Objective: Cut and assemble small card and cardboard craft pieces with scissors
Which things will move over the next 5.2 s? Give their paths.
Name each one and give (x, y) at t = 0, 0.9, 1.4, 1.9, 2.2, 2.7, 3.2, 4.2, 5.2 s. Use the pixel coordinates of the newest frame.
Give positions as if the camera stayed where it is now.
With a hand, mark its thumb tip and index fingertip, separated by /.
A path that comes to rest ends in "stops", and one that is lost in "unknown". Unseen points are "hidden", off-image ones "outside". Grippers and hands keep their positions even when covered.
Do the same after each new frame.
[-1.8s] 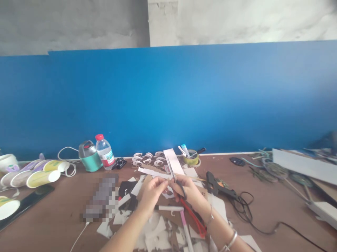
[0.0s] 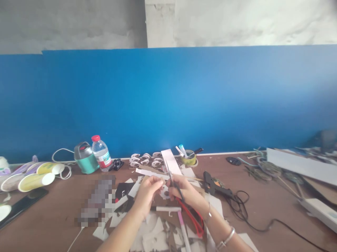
black-handled scissors: (173, 182) (168, 188) (168, 188) (168, 189) (168, 188) (167, 189) (165, 192) stops
tiny white card piece: (163, 182) (162, 183) (162, 183) (161, 183) (160, 180) (159, 180) (157, 178) stops
left hand: (164, 182)/(161, 185) (161, 181)/(159, 184) (161, 181)/(159, 182) (161, 181)/(159, 180) (159, 179)/(157, 182) (159, 179)/(157, 179) (157, 178)/(158, 175) (156, 178)/(157, 175) (156, 177)/(159, 177)
right hand: (168, 191)/(168, 188) (164, 197)/(164, 198) (163, 195)/(165, 199) (163, 194)/(166, 198) (165, 196)/(164, 196) (165, 200)/(165, 201) (162, 202)/(163, 202) (160, 200)/(163, 202) (158, 199)/(162, 201)

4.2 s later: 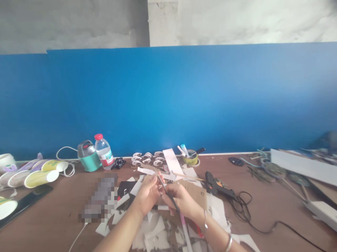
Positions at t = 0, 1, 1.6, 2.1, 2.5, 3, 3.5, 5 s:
black-handled scissors: (167, 191) (167, 191) (169, 191) (184, 179) (186, 183) hidden hidden hidden
tiny white card piece: (158, 176) (159, 177) (160, 176) (159, 175) (161, 178) (168, 182) stops
left hand: (158, 177)/(159, 174) (158, 176)/(161, 176) (159, 176)/(161, 174) (160, 176)/(160, 174) (163, 178)/(161, 179) (167, 179)/(165, 185) (168, 184)/(168, 185) (163, 184)/(165, 187)
right hand: (161, 199)/(165, 201) (160, 198)/(164, 200) (163, 197)/(167, 192) (187, 185)/(187, 183) (189, 195)/(192, 189) (178, 188)/(172, 185) (174, 183)/(171, 186) (174, 183)/(171, 186)

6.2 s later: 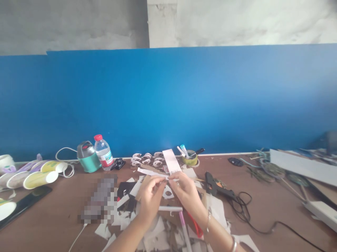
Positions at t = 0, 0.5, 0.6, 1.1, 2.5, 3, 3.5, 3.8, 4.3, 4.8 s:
black hot glue gun: (214, 185) (214, 185) (214, 185) (214, 185) (214, 185) (211, 184) (205, 166) (188, 178) (183, 180) (183, 180)
left hand: (164, 183)/(165, 181) (167, 183)/(170, 183) (167, 184)/(170, 183) (167, 184)/(168, 185) (167, 184)/(167, 190) (163, 181)/(163, 186) stops
right hand: (172, 181)/(169, 183) (171, 181)/(171, 188) (171, 182)/(171, 188) (173, 181)/(171, 188) (171, 182)/(171, 189) (218, 190)/(213, 181) (199, 173)/(197, 171) (181, 185)/(177, 179) (178, 188)/(176, 186) (179, 188)/(177, 187)

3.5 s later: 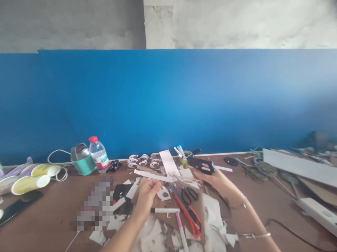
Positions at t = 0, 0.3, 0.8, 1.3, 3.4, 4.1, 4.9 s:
black hot glue gun: (202, 166) (184, 178) (179, 181) (179, 181) (203, 174) (208, 185) (208, 185)
white oval card cutout with holes: (164, 194) (164, 194) (164, 194) (164, 194) (164, 194) (164, 194) (167, 176)
right hand: (196, 173)/(193, 171) (178, 186)/(174, 180) (175, 189)/(173, 187) (175, 189)/(174, 188) (208, 182)/(200, 175) (164, 196)/(164, 188) (171, 178)/(169, 173)

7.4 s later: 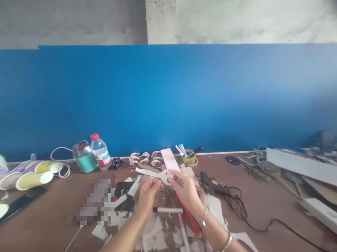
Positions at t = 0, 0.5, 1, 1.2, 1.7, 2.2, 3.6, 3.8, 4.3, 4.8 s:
white oval card cutout with holes: (167, 176) (165, 184) (165, 187) (165, 188) (166, 192) stops
left hand: (161, 179)/(161, 186) (140, 173)/(146, 167) (147, 171)/(161, 170) (151, 173)/(163, 171) (163, 183)/(164, 184) (162, 185)/(165, 184) (159, 183)/(161, 187) (161, 184)/(164, 184) stops
right hand: (171, 179)/(168, 172) (170, 183)/(167, 181) (165, 189)/(161, 186) (166, 188)/(161, 188) (171, 180)/(167, 182) (171, 182)/(167, 184) (170, 187)/(163, 188) (171, 183)/(165, 186) (172, 182)/(167, 186) (170, 183)/(166, 182)

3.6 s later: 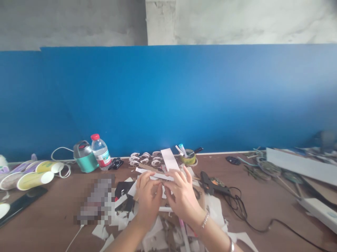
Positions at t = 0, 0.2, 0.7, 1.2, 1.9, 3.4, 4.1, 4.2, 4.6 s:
black hot glue gun: (210, 184) (210, 184) (210, 184) (210, 184) (210, 184) hidden (184, 178) stops

